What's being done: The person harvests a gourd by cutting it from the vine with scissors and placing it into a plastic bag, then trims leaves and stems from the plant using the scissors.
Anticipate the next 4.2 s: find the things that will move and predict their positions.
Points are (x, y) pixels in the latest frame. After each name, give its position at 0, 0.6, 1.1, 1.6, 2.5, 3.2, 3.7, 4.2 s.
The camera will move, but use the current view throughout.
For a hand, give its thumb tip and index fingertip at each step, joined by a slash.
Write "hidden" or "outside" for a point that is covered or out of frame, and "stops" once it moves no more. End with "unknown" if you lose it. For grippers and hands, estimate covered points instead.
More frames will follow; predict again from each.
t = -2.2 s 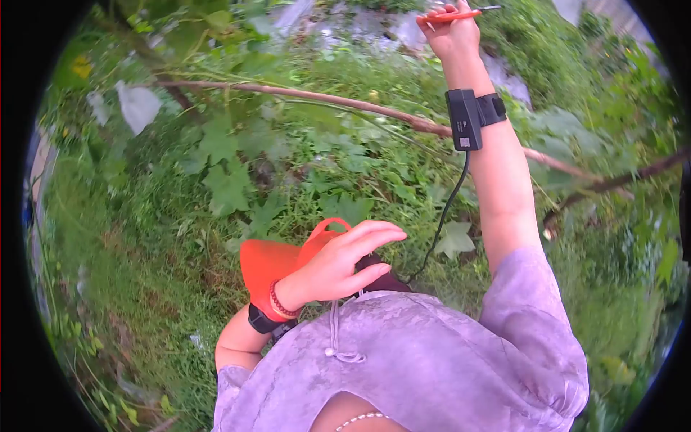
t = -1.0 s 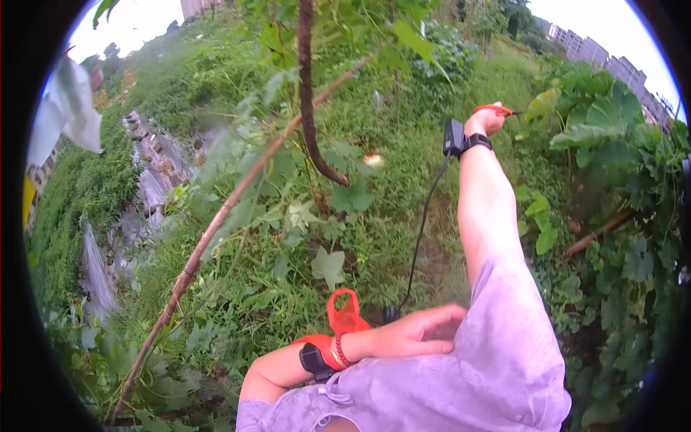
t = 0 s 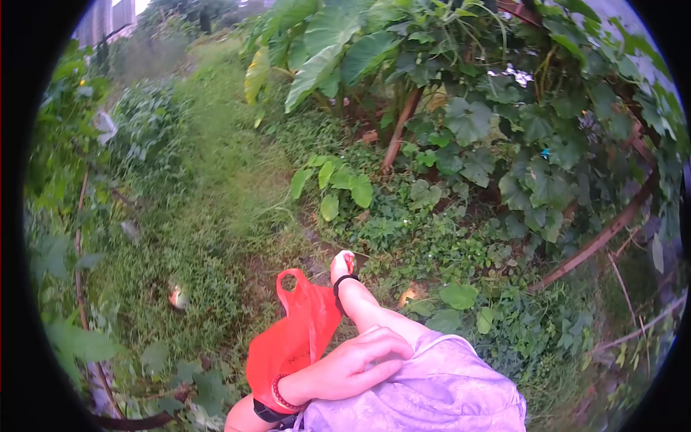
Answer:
orange-handled scissors: (350, 262) (387, 274) (376, 291) (378, 295) (362, 284) (390, 301) (427, 300) (499, 213)
red plastic bag: (292, 340) (304, 313) (264, 296) (285, 309) (271, 287) (332, 299) (395, 285) (382, 264)
left hand: (397, 358)/(404, 348) (397, 325)/(394, 321) (371, 335)/(370, 334) (356, 335)/(358, 332) (351, 305)/(351, 304) (404, 312)/(397, 313) (453, 310)/(446, 309) (373, 243)/(373, 248)
right hand: (340, 274)/(345, 275) (387, 279)/(387, 279) (378, 295)/(378, 293) (376, 299)/(377, 295) (370, 305)/(368, 298) (385, 311)/(387, 309) (413, 311)/(417, 309) (490, 212)/(497, 221)

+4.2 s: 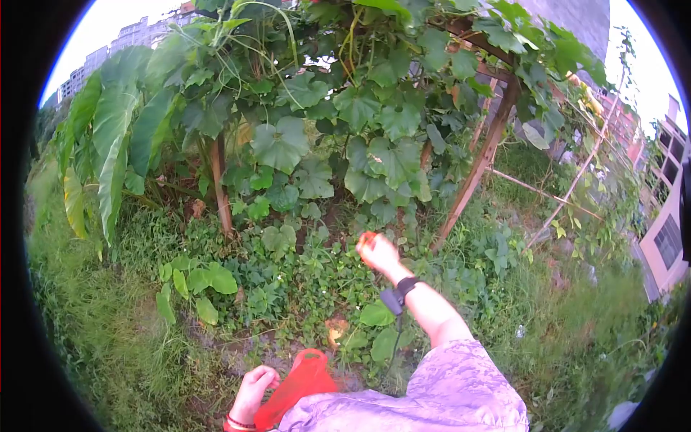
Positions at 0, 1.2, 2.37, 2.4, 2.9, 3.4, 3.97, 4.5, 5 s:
orange-handled scissors: (368, 238) (402, 35) (401, 160) (402, 157) (396, 156) (395, 167) (382, 159) (379, 173) (372, 193)
red plastic bag: (298, 387) (274, 288) (271, 313) (274, 308) (285, 266) (268, 287) (286, 281) (288, 265) (273, 282)
left hand: (273, 374)/(277, 378) (229, 292)/(233, 293) (235, 295)/(238, 297) (239, 292)/(241, 294) (262, 263)/(264, 266) (252, 272)/(254, 275) (266, 280)/(269, 283) (275, 260)/(277, 266) (265, 273)/(267, 277)
right hand: (359, 245)/(371, 245) (404, 35)/(410, 38) (402, 159)/(411, 160) (404, 156)/(411, 156) (400, 156)/(403, 154) (393, 166)/(404, 171) (382, 158)/(391, 160) (380, 172)/(385, 173) (374, 194)/(380, 191)

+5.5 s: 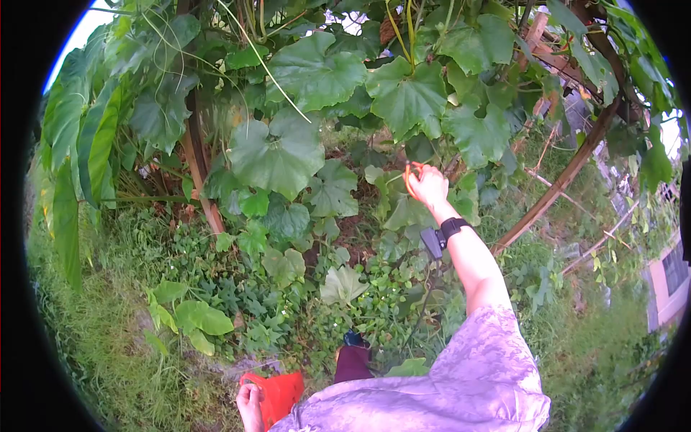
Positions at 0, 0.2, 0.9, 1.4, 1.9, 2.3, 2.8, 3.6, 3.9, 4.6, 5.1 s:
orange-handled scissors: (409, 173) (377, 153) (317, 124) (336, 148) (278, 187) (320, 173) (282, 178) (295, 287) (210, 362) outside hidden
red plastic bag: (279, 395) (282, 399) (282, 391) (284, 401) (278, 398) (286, 394) (271, 394) outside outside hidden hidden
left hand: (254, 387)/(259, 389) (260, 383)/(265, 386) (255, 388)/(260, 388) (256, 393)/(262, 395) (253, 398)/(260, 400) (252, 397)/(259, 401) (256, 397)/(263, 399) (272, 394)/(256, 373) outside/(226, 402) unknown
right hand: (402, 177)/(418, 176) (368, 151)/(378, 164) (306, 125)/(319, 136) (337, 153)/(345, 138) (284, 185)/(287, 184) (320, 183)/(328, 173) (290, 172)/(291, 172) (296, 287)/(303, 282) (213, 368)/(219, 354) outside unknown

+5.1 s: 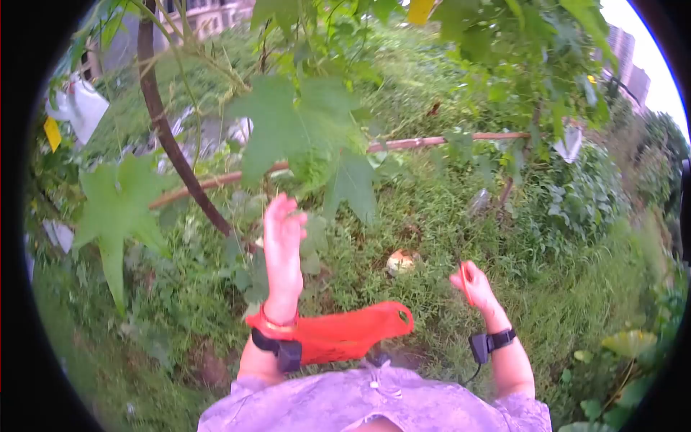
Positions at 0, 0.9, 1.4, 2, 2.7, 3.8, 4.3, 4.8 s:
orange-handled scissors: (464, 276) (313, 169) (371, 248) (368, 196) (445, 164) (478, 85) hidden hidden
red plastic bag: (340, 333) (275, 281) (282, 332) (312, 281) (363, 312) (502, 167) hidden hidden
green lobed leaf: (294, 124) (246, 169) (328, 272) hidden hidden hidden hidden hidden
left hand: (298, 222)/(285, 198) (225, 216)/(229, 217) (290, 294)/(294, 290) (299, 207)/(291, 196) (296, 254)/(293, 248) (565, 230)/(569, 226) unknown
right hand: (448, 280)/(460, 278) (286, 158)/(296, 179) (362, 258)/(371, 253) (349, 193)/(347, 201) (443, 167)/(432, 171) (474, 78)/(481, 81) unknown

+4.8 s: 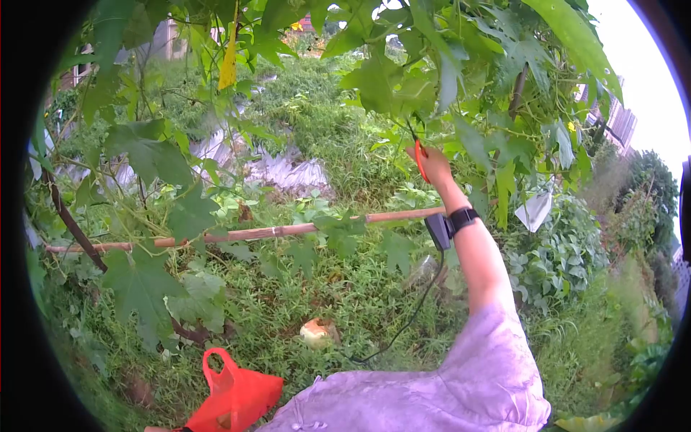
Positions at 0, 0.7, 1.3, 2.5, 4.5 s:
orange-handled scissors: hidden (400, 194) (391, 193) (394, 147) (429, 228)
red plastic bag: hidden (237, 403) (246, 390) (248, 393) (255, 403)

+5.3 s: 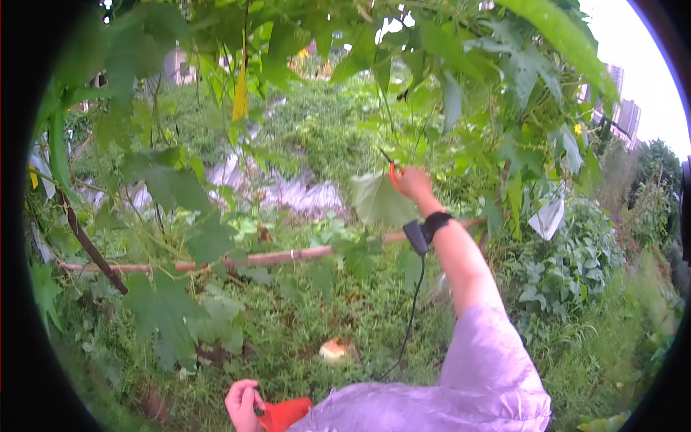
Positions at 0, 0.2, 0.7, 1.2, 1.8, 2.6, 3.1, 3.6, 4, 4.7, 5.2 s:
orange-handled scissors: (394, 174) (388, 207) (441, 134) (409, 175) (548, 121) (520, 133) (521, 211) (558, 183) (556, 170) (531, 164) (523, 244)
red plastic bag: (283, 414) (290, 413) (290, 416) (310, 409) (353, 396) (405, 373) (404, 372) (402, 372) (453, 351) (472, 343) (479, 343)
left hand: (250, 389)/(254, 383) (251, 387)/(255, 381) (271, 378)/(277, 372) (274, 385)/(280, 380) (341, 357)/(346, 352) (356, 365)/(361, 359) (352, 352)/(357, 347) (382, 342)/(386, 337) (429, 329)/(431, 325) (457, 313)/(459, 312) (460, 319)/(462, 318)
right hand: (390, 174)/(403, 181) (387, 204)/(398, 205) (429, 131)/(445, 137) (409, 174)/(416, 167) (544, 123)/(557, 120) (511, 142)/(513, 129) (512, 213)/(520, 216) (551, 181)/(562, 184) (559, 158)/(558, 155) (528, 170)/(535, 165) (522, 242)/(525, 237)

